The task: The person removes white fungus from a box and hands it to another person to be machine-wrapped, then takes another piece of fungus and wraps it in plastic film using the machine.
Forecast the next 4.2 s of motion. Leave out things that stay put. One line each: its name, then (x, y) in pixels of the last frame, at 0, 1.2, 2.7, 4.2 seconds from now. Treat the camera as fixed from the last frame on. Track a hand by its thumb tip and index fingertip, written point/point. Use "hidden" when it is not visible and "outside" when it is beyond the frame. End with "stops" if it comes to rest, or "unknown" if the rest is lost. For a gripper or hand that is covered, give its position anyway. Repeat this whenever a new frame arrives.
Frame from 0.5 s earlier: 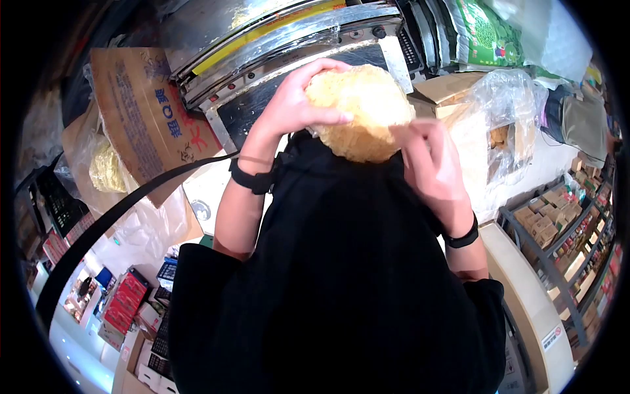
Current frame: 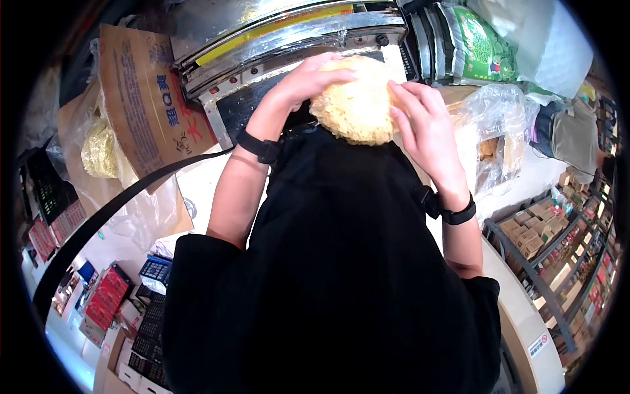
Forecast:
white fungus in plastic film: (356, 100) (319, 14) (382, 25) (395, 79)
left hand: (354, 70)/(353, 62) (286, 3)/outside (387, 39)/(357, 1) (379, 39)/(385, 45)
right hand: (397, 109)/(396, 83) (379, 54)/(392, 19) (421, 45)/(411, 50) (399, 48)/(405, 32)

